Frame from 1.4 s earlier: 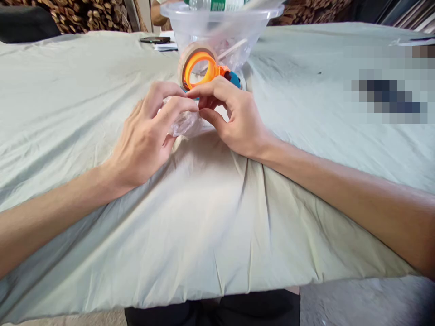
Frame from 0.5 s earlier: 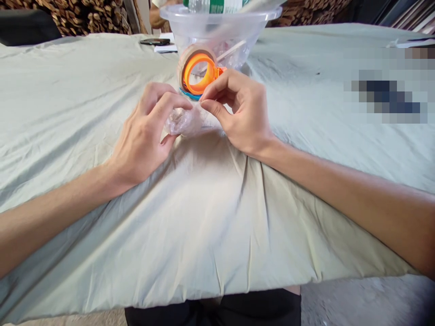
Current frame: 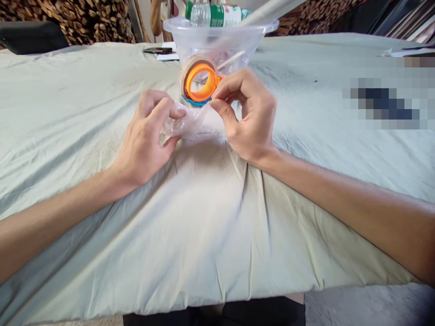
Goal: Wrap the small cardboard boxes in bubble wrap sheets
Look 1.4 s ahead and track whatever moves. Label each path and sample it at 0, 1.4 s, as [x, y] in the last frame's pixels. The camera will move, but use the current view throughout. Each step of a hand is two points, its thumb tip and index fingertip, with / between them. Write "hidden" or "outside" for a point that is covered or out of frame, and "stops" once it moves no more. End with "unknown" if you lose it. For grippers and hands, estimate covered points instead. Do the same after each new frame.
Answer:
bubble wrap sheet: [187, 123] [173, 126]
strip of clear tape: [203, 110] [193, 116]
left hand: [180, 133]/[180, 119] [188, 125]/[183, 123]
right hand: [208, 97]/[217, 109] [209, 104]/[212, 122]

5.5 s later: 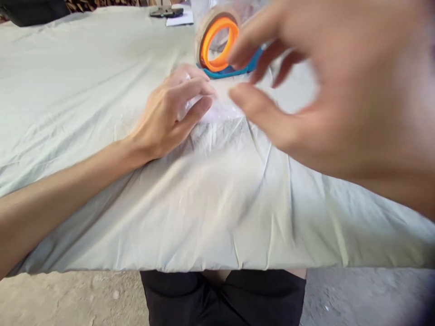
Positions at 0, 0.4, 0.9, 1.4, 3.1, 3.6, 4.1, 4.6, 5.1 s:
bubble wrap sheet: [207, 107] [203, 102] [215, 111] [221, 111] [217, 117] [217, 131] [223, 143] [218, 137] [215, 141]
small cardboard box with red logo: hidden hidden hidden hidden [229, 97] [227, 94] [224, 101] [276, 65] [291, 70]
left hand: [209, 108]/[218, 102] [201, 111]/[218, 79] [201, 127]/[228, 83] [210, 93]/[210, 92] [185, 67]/[200, 105] [196, 125]/[192, 106] [202, 149]/[203, 116] [189, 141]/[200, 121] [192, 143]/[197, 119]
right hand: [250, 104]/[238, 86] [220, 118]/[215, 104] [209, 125]/[221, 103] [233, 112]/[234, 107] [225, 120]/[218, 89] [236, 110]/[212, 82] [224, 119]/[209, 83] [270, 72]/[272, 51] [227, 120]/[212, 82]

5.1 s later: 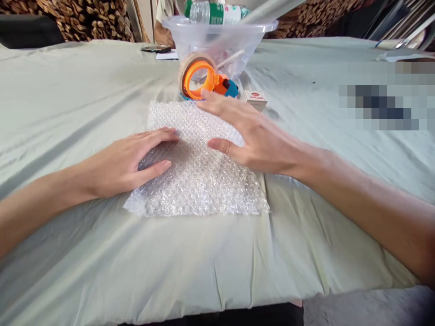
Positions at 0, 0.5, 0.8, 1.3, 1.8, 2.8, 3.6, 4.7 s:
bubble wrap sheet: [196, 163] [201, 159] [204, 161] [204, 161] [204, 161] [204, 161] [205, 162] [195, 160]
small cardboard box with red logo: [256, 101] [256, 101] [256, 101] [255, 102] [203, 113] [199, 131] stops
left hand: [174, 165]/[181, 140] [169, 170]/[170, 132] [170, 170]/[173, 133] [170, 170]/[171, 133] [172, 168]/[171, 134] [173, 166]/[168, 127] [160, 137]/[162, 122] [167, 147]/[162, 106]
right hand: [206, 143]/[192, 109] [210, 155]/[199, 129] [224, 117]/[220, 89] [254, 111]/[246, 92] [209, 127]/[196, 97] [206, 135]/[197, 108] [224, 129]/[229, 113] [207, 128]/[216, 114]

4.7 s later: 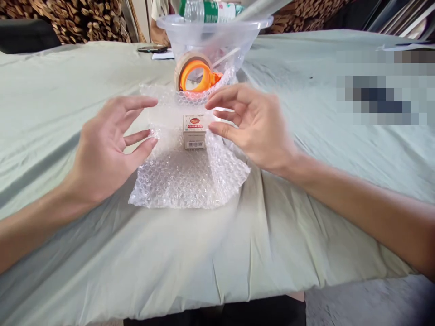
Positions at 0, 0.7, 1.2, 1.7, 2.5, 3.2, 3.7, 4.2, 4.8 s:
bubble wrap sheet: [190, 158] [179, 160] [180, 164] [180, 166] [181, 146] [183, 146] [182, 147] [189, 149] [191, 157]
small cardboard box with red logo: [195, 131] [195, 131] [187, 136] hidden hidden hidden hidden hidden hidden
left hand: [164, 147]/[157, 107] [163, 139]/[165, 123] [165, 137]/[169, 119] unknown
right hand: [202, 127]/[210, 113] [198, 127]/[197, 132] [191, 142]/[190, 137] [186, 144]/[191, 138] [195, 137]/[182, 143] [192, 126]/[195, 95] [193, 125]/[183, 105] [189, 127]/[185, 114] [197, 129]/[191, 123]

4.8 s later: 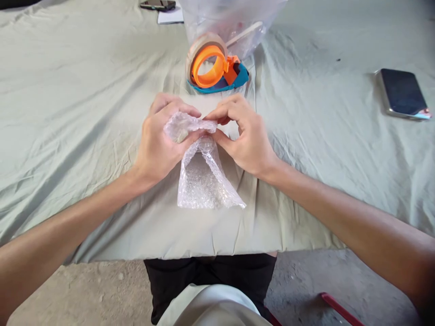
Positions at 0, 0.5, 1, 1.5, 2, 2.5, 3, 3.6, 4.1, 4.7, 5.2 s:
bubble wrap sheet: [202, 158] [211, 167] [204, 166] [211, 149] [205, 141] [201, 141] [201, 139] [201, 141] [203, 141] [204, 140] [202, 137]
left hand: [216, 129]/[200, 122] [187, 152]/[218, 142] [190, 155]/[205, 144] [196, 143]/[204, 143] [201, 133]/[201, 137] [214, 145]/[191, 129] [207, 145]/[197, 141] [198, 136]/[198, 141] [199, 150]/[195, 132] [203, 161]/[206, 126] [199, 155]/[209, 121]
right hand: [207, 130]/[203, 127] [213, 131]/[219, 133] [212, 153]/[199, 136] [205, 154]/[204, 141] [207, 166]/[205, 146] [200, 143]/[217, 151] [202, 142]/[219, 137] [213, 145]/[211, 125] [210, 140]/[195, 132] [204, 162]/[199, 131] [203, 158]/[202, 128]

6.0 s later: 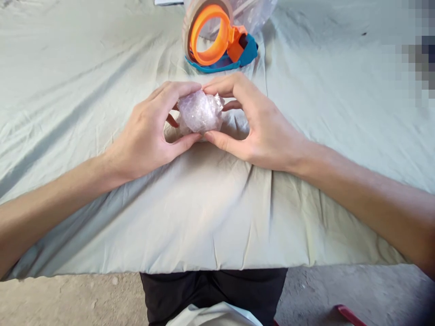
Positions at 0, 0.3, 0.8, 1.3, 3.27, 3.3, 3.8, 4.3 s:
bubble wrap sheet: [200, 111] [201, 112] [202, 113] [209, 118] [207, 117] [208, 118] [208, 118] [205, 118]
left hand: [198, 142]/[206, 91] [199, 142]/[204, 88] [204, 152]/[204, 70] [199, 144]/[230, 76] [198, 136]/[215, 87] [199, 136]/[215, 87] [197, 134]/[218, 92] [199, 128]/[198, 109]
right hand: [204, 140]/[201, 107] [202, 141]/[201, 102] [208, 140]/[194, 96] [207, 137]/[201, 112] [156, 253]/[159, 238] [156, 254]/[159, 239] [177, 290]/[180, 292] [246, 176]/[265, 199]

